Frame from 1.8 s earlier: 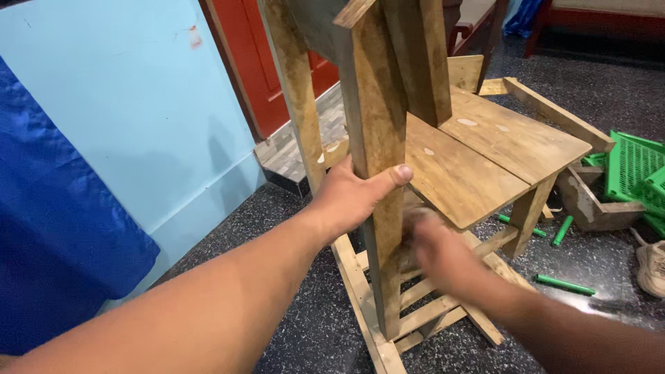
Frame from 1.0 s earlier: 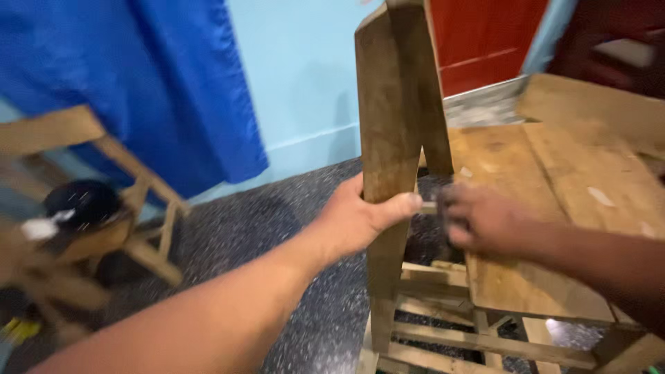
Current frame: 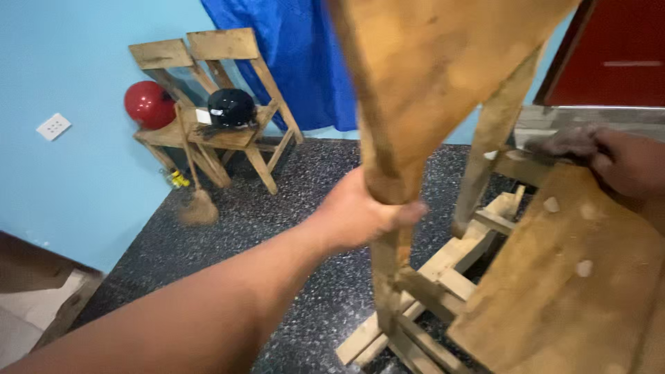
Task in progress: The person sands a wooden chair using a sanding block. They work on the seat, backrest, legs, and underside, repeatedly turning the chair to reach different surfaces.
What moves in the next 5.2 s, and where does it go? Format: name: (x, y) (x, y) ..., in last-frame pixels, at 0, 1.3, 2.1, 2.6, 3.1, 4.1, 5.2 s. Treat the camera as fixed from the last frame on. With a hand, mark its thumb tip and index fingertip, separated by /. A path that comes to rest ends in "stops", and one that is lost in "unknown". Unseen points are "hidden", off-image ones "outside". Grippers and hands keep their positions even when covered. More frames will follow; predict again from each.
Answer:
light wooden chair: (551, 260) (584, 310) (579, 300) (629, 321) outside outside outside
gray-brown sanding pad: (566, 143) (524, 253) (591, 356) outside outside outside outside
left hand: (420, 215)/(409, 184) (422, 212)/(413, 194) (418, 201)/(403, 175) (482, 356)/(427, 330) outside outside outside
right hand: (584, 166)/(577, 153) (545, 289)/(507, 237) outside outside outside outside outside

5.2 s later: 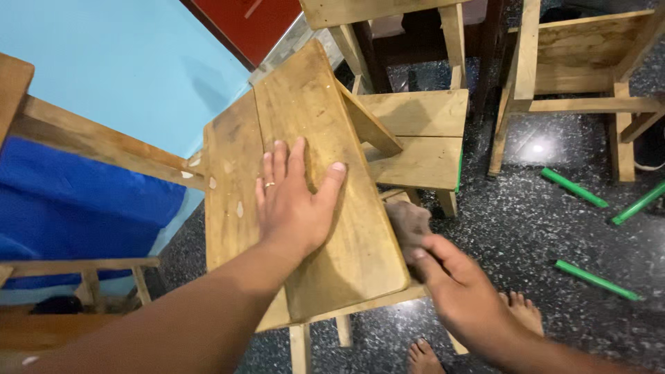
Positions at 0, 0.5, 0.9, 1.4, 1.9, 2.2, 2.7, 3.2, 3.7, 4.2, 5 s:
light wooden chair: (265, 203) (267, 208) (274, 211) (269, 222) (275, 212) (270, 203) (279, 189) (282, 195) (272, 200) (244, 219) (221, 208)
gray-brown sanding pad: (409, 226) (403, 216) (446, 252) (438, 256) (413, 235) (386, 190) (399, 202) (384, 153) (391, 172) hidden hidden
left hand: (339, 169)/(296, 140) (341, 170)/(297, 140) (349, 174)/(306, 139) (344, 185)/(299, 147) (342, 176)/(298, 138) (342, 172)/(297, 137) (352, 169)/(305, 133) (352, 169)/(308, 133) (252, 162)/(210, 128) outside (143, 226)/(158, 221)
right hand: (418, 259)/(407, 257) (409, 238)/(400, 242) (438, 264)/(430, 252) (440, 266)/(436, 260) (418, 231)/(403, 231) (375, 166)/(352, 170) (389, 199)/(370, 190) (375, 148)/(362, 135) (363, 141)/(340, 164) (292, 135)/(283, 159) (111, 113)/(149, 139)

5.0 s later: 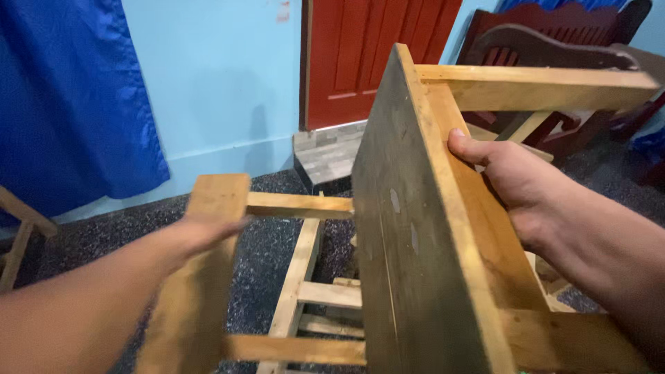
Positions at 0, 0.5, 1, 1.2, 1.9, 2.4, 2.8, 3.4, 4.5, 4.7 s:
light wooden chair: (410, 244) (370, 265) (344, 276) (348, 283) (320, 281) (313, 274) stops
gray-brown sanding pad: hidden hidden (384, 285) (384, 293) (381, 265) (329, 299) (339, 282) (303, 362) (331, 319) (353, 237)
left hand: (250, 220)/(235, 221) (396, 212)/(366, 208) (342, 262)/(352, 234) (344, 262)/(347, 230) (322, 236)/(314, 198) (317, 235)/(315, 193) (315, 235)/(315, 193) (311, 235)/(311, 192) stops
right hand: (455, 140)/(431, 166) (393, 180)/(378, 199) (361, 230)/(350, 244) (365, 236)/(351, 251) (407, 255)/(389, 249) (357, 248)/(335, 249) (344, 266)/(328, 267) (302, 366)/(286, 358) (337, 299)/(331, 292) (353, 242)/(354, 237)

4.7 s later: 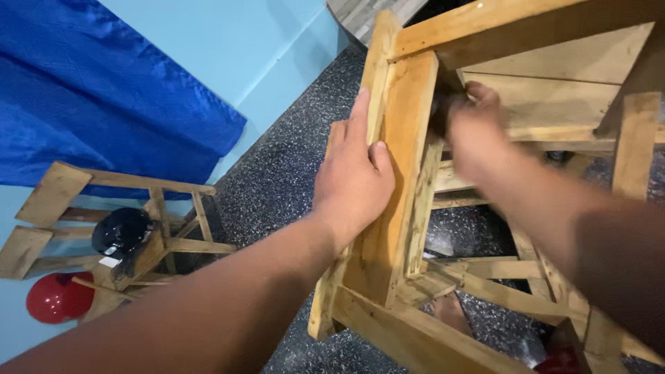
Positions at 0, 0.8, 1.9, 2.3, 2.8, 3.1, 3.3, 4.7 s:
light wooden chair: (400, 192) (402, 191) (401, 190) (400, 190) (401, 190) (400, 187) (402, 186) (491, 233)
gray-brown sanding pad: (443, 114) (450, 140) (434, 163) (416, 228) (422, 203) (414, 275) (439, 258) outside
left hand: (377, 148)/(357, 86) (380, 146)/(359, 86) (381, 144)/(361, 84) (380, 145)/(361, 83) (383, 143)/(363, 81) (380, 142)/(358, 78) (379, 144)/(359, 83) (448, 271)/(402, 228)
right hand: (444, 123)/(443, 114) (454, 136)/(448, 139) (423, 129)/(424, 120) (392, 231)/(395, 200) (392, 216)/(389, 187) (406, 269)/(396, 267) (434, 269)/(428, 264) outside

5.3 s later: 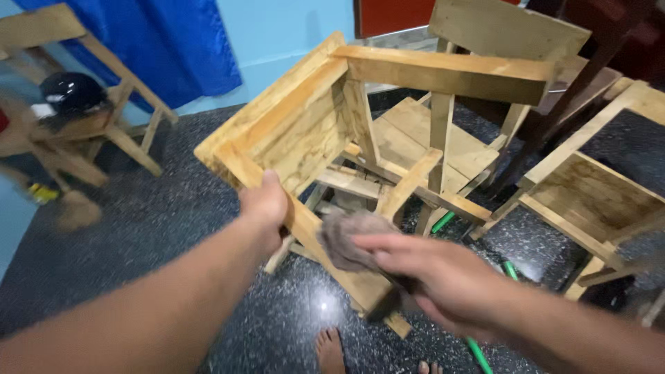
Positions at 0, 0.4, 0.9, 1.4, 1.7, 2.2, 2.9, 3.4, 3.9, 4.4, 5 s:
light wooden chair: (317, 145) (328, 140) (323, 142) (309, 146) (303, 147) (307, 155) (308, 150) stops
gray-brown sanding pad: (353, 240) (377, 269) (370, 256) (389, 165) (371, 207) (347, 238) (344, 260) (330, 243) (336, 243) (395, 180) (411, 170)
left hand: (274, 170)/(264, 187) (303, 163)/(271, 181) (296, 176)/(265, 198) (294, 186)/(261, 209) (273, 185)/(250, 206) (270, 195)/(252, 212) (276, 189)/(252, 205) (272, 190)/(253, 208) (272, 191)/(253, 208) stops
right hand: (378, 248)/(348, 245) (370, 228)/(346, 243) (349, 232)/(331, 260) (396, 184)/(390, 179) (376, 219)/(369, 216) (356, 239)/(354, 234) (315, 239)/(306, 247) (317, 240)/(304, 243) (346, 256)/(322, 248) (396, 193)/(388, 180) (416, 192)/(393, 177)

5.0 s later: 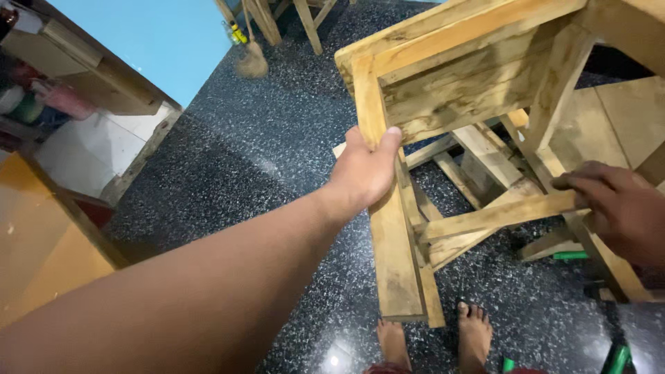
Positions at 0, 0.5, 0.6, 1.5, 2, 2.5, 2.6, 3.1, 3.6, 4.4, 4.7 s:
light wooden chair: (462, 93) (478, 92) (472, 91) (456, 98) (453, 103) (447, 104) (447, 105) (446, 108) (478, 82) (450, 87) (452, 89)
gray-brown sanding pad: (582, 192) (459, 214) (508, 205) (401, 156) (404, 189) (402, 207) (398, 196) (411, 227) (373, 91) (473, 12) (401, 35)
left hand: (396, 128)/(368, 130) (399, 131)/(370, 135) (396, 129)/(370, 135) (380, 133)/(388, 133) (388, 127)/(392, 129) (376, 122)/(352, 112) (374, 122)/(350, 112) (372, 124)/(365, 119) (364, 109)/(371, 103) (386, 129)/(352, 112) (378, 131)/(350, 111)
right hand: (563, 220)/(548, 185) (476, 240)/(459, 221) (518, 234)/(492, 211) (390, 189)/(397, 146) (379, 241)/(404, 185) (416, 223)/(402, 198) (414, 195)/(394, 202) (417, 249)/(404, 215) (385, 111)/(367, 95) (467, 40)/(456, 23) (409, 54)/(401, 43)

